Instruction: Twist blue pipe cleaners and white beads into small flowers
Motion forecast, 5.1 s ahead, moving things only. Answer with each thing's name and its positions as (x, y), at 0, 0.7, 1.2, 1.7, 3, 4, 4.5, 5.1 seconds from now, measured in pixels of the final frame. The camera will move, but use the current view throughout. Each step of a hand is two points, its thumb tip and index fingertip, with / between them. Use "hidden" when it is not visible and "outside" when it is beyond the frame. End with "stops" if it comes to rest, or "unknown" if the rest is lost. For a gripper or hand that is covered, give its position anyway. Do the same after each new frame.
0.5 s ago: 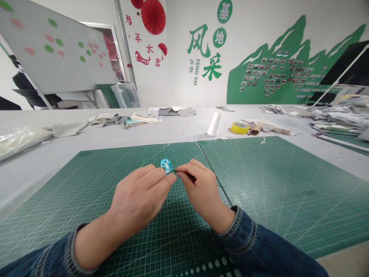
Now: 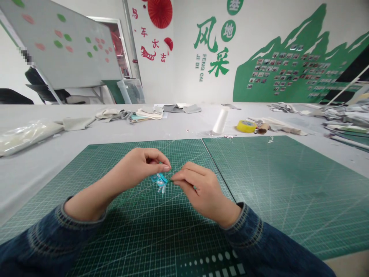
blue and white beaded flower with green stem: (162, 182) (183, 154) (180, 157) (179, 159) (184, 153) (164, 181) (165, 174) (183, 154)
left hand: (170, 167)/(168, 170) (182, 170)/(181, 172) (175, 158)/(178, 169) (177, 176)/(181, 174) (176, 169)/(173, 172) (166, 166)/(166, 168) (170, 169)/(169, 171) (183, 174)/(182, 176)
right hand: (178, 178)/(170, 183) (189, 162)/(186, 160) (186, 165)/(184, 164) (189, 165)/(184, 166) (189, 162)/(188, 161) (178, 177)/(172, 181) (178, 175)/(175, 177) (189, 162)/(187, 160)

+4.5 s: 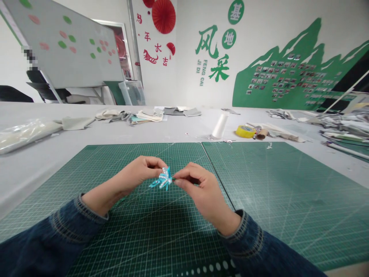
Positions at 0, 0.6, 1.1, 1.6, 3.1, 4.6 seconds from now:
blue and white beaded flower with green stem: (164, 178) (183, 158) (174, 169) (163, 183) (170, 177) (180, 163)
left hand: (169, 173)/(168, 175) (182, 178)/(181, 180) (171, 177)/(175, 175) (167, 167)/(167, 170) (168, 169)/(171, 169) (176, 185)/(181, 180)
right hand: (177, 179)/(174, 182) (189, 167)/(187, 165) (185, 174)/(177, 175) (178, 178)/(171, 183) (182, 177)/(175, 180) (189, 169)/(186, 171)

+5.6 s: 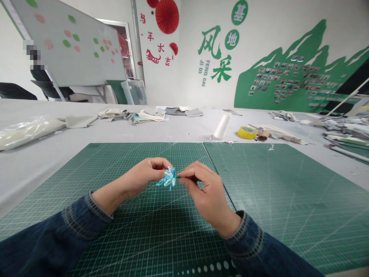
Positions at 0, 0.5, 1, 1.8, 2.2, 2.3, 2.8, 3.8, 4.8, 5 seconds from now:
blue and white beaded flower with green stem: (169, 178) (185, 160) (180, 165) (167, 181) (181, 163) (185, 160) (185, 160) (164, 186) (189, 159) (186, 162)
left hand: (172, 175)/(171, 175) (186, 181)/(184, 182) (178, 176)/(180, 174) (170, 172)/(172, 175) (180, 176)/(178, 181) (182, 176)/(180, 181) (179, 180)/(182, 178) (169, 171)/(169, 175) (183, 180)/(186, 182) (179, 181)/(183, 179)
right hand: (181, 177)/(178, 181) (193, 167)/(190, 168) (191, 171)/(185, 172) (180, 179)/(174, 183) (189, 170)/(186, 170) (190, 167)/(189, 166) (193, 167)/(191, 170) (177, 184)/(172, 190) (195, 166)/(194, 167) (195, 168)/(191, 171)

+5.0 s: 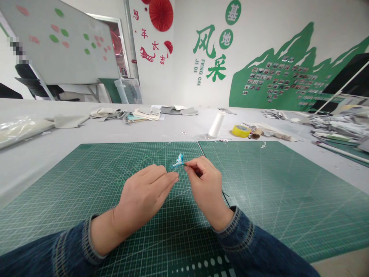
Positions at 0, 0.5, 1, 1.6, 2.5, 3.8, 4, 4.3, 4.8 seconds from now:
blue and white beaded flower with green stem: (180, 161) (165, 179) (162, 180) (184, 156) (165, 177) (182, 157) (184, 156) (178, 162) (162, 181)
left hand: (173, 180)/(177, 178) (166, 167)/(168, 168) (165, 175)/(167, 179) (179, 179)/(180, 183) (163, 165)/(166, 166) (181, 179)/(182, 184) (178, 182)/(183, 186) (174, 180)/(177, 180) (162, 163)/(163, 165)
right hand: (189, 166)/(186, 170) (175, 177)/(171, 181) (176, 179)/(169, 182) (191, 162)/(189, 162) (177, 177)/(170, 180) (185, 164)/(186, 163) (187, 162)/(188, 162) (186, 167)/(183, 169) (173, 179)/(166, 184)

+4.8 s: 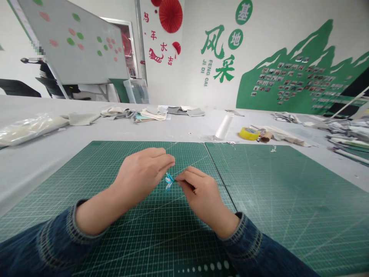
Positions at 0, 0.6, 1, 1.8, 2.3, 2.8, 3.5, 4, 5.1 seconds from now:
blue and white beaded flower with green stem: (170, 180) (179, 169) (190, 159) (183, 165) (175, 176) (166, 183) (185, 162) (184, 162) (176, 157)
left hand: (171, 163)/(171, 165) (178, 176)/(177, 183) (186, 180)/(186, 187) (182, 179)/(182, 180) (174, 168)/(175, 172) (170, 165)/(169, 171) (179, 164)/(181, 167) (187, 170)/(183, 167) (181, 164)/(176, 167)
right hand: (181, 179)/(174, 184) (187, 172)/(186, 176) (193, 166)/(193, 164) (192, 170)/(187, 174) (185, 177)/(178, 180) (179, 182)/(172, 188) (189, 169)/(190, 169) (187, 169)/(189, 171) (183, 171)/(182, 175)

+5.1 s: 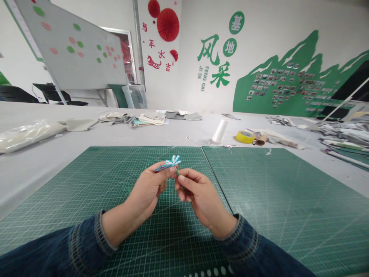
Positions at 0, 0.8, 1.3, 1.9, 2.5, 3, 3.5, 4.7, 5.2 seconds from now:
blue and white beaded flower with green stem: (172, 162) (179, 161) (183, 158) (173, 168) (161, 184) (186, 157) (180, 162) (170, 175) (183, 160)
thin green thread: (127, 191) (127, 191) (128, 188) (120, 196) (111, 205) hidden hidden hidden hidden
left hand: (177, 168)/(172, 172) (179, 170)/(178, 169) (178, 173)/(179, 173) (171, 176)/(174, 173) (166, 171)/(167, 173) (177, 174)/(179, 175) (175, 183)/(181, 179) (168, 171)/(170, 173) (175, 183)/(181, 180)
right hand: (179, 175)/(178, 179) (183, 174)/(184, 177) (187, 170)/(186, 171) (185, 176)/(180, 179) (179, 184)/(169, 186) (191, 168)/(192, 166) (191, 171)/(185, 170) (185, 178)/(180, 179) (189, 170)/(188, 170)

